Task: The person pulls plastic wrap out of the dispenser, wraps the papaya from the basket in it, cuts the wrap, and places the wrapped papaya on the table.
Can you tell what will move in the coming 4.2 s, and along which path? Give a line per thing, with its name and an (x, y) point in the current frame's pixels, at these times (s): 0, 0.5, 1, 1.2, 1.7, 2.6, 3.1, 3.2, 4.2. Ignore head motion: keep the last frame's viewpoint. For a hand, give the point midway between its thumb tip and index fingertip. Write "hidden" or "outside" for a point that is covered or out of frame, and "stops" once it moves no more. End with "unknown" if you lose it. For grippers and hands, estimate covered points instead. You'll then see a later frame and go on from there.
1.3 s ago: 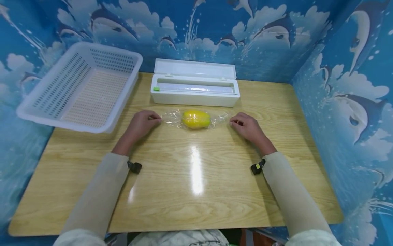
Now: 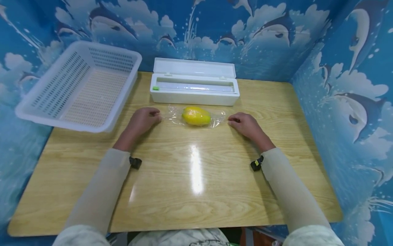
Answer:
sheet of clear plastic wrap: (212, 119) (212, 119) (211, 120) (200, 118) (196, 117) (196, 116) (196, 115) (197, 115) (199, 119)
left hand: (159, 115) (170, 113) (189, 112) (194, 113) stops
right hand: (229, 120) (231, 117) (217, 111) (205, 112) (199, 114) stops

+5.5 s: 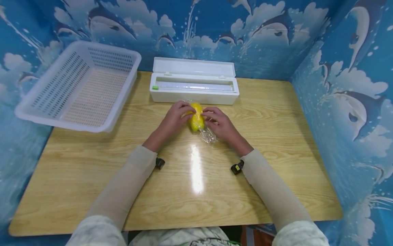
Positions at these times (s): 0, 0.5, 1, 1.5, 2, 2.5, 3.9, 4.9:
sheet of clear plastic wrap: (203, 131) (203, 130) (201, 130) (200, 130) (200, 128) (199, 125) (196, 119) (196, 119)
left hand: (193, 115) (193, 117) (192, 118) (192, 125) (193, 126) (197, 129) (195, 117) (193, 114)
right hand: (203, 119) (206, 120) (202, 124) (201, 127) (202, 128) (202, 126) (198, 120) (196, 116)

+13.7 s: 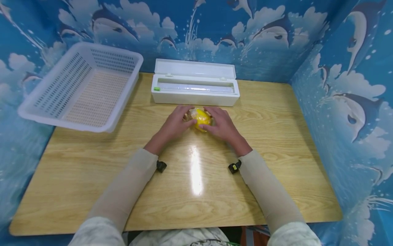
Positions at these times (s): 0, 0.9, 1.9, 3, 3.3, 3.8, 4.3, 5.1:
sheet of clear plastic wrap: (199, 117) (201, 119) (202, 124) stops
left hand: (195, 114) (197, 118) (195, 120) (197, 126) (196, 124) (199, 124) (197, 118) (199, 117)

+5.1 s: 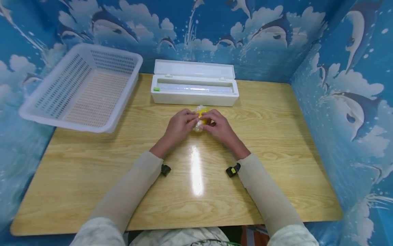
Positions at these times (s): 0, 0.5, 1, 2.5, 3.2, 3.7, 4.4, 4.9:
left hand: (198, 117) (198, 121) (195, 122) (198, 121) (200, 122) (198, 122) (191, 116) (188, 115)
right hand: (199, 122) (199, 123) (199, 124) (205, 119) (202, 117) (201, 115) (206, 113) (206, 115)

